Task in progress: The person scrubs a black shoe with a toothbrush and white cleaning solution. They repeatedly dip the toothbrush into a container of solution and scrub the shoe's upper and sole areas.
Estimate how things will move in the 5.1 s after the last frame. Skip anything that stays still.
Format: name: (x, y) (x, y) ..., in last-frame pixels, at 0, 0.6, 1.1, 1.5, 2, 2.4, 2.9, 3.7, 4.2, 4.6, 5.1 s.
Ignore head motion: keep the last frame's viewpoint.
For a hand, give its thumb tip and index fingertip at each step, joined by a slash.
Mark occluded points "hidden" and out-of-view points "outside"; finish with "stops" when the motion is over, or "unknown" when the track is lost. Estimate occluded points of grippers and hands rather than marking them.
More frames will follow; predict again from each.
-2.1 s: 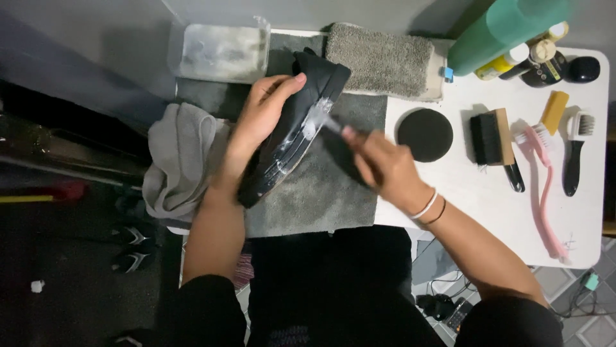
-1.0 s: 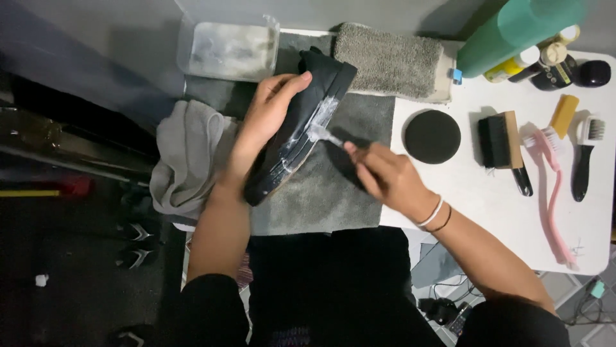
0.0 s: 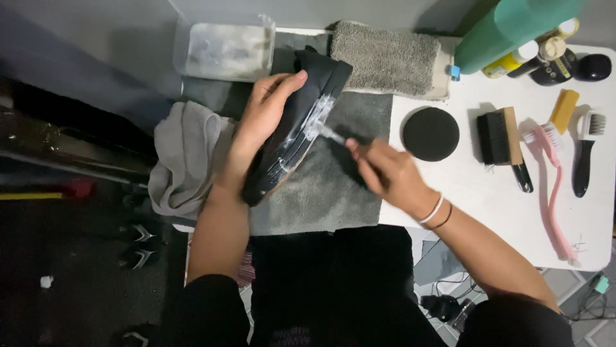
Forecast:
small clear-handled toothbrush: (338, 138) (336, 141) (339, 137) (333, 145) (337, 142) (338, 136) (333, 142) (334, 142) (342, 126) (332, 141) (348, 126)
left hand: (303, 77)/(308, 87) (302, 76)/(307, 87) (304, 81)/(308, 92) (303, 79)/(307, 90) (303, 78)/(307, 90) (303, 78)/(306, 90) (303, 77)/(307, 89) (302, 76)/(306, 84) (307, 83)/(312, 92) (305, 79)/(308, 90) (308, 83)/(309, 101)
right hand: (357, 159)/(354, 161) (358, 155)/(355, 158) (357, 156)/(351, 157) (357, 159)/(353, 161) (360, 158)/(355, 158) (360, 150)/(356, 152) (355, 158)/(350, 155) (351, 164)/(349, 163) (356, 159)/(348, 152) (349, 162)/(343, 152) (360, 137)/(349, 152)

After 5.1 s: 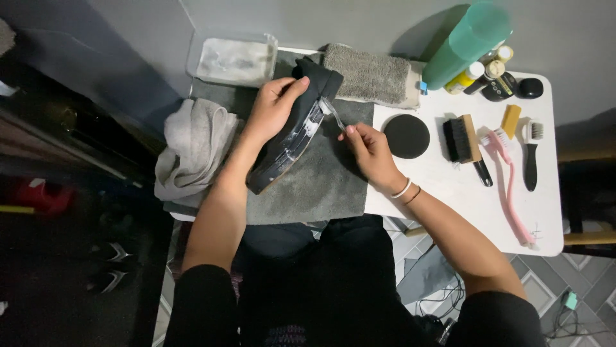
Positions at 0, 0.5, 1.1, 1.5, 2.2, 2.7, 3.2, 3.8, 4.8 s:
small clear-handled toothbrush: (338, 119) (330, 131) (340, 122) (331, 131) (331, 131) (330, 131) (333, 128) (338, 121) (331, 132)

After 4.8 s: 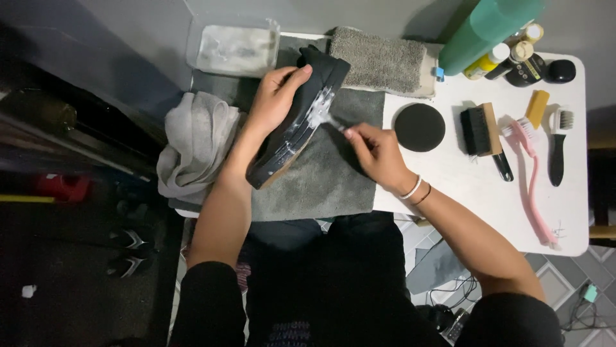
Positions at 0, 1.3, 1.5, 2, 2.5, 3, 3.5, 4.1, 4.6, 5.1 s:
small clear-handled toothbrush: (338, 125) (346, 116) (341, 121) (339, 123) (339, 125) (343, 120) stops

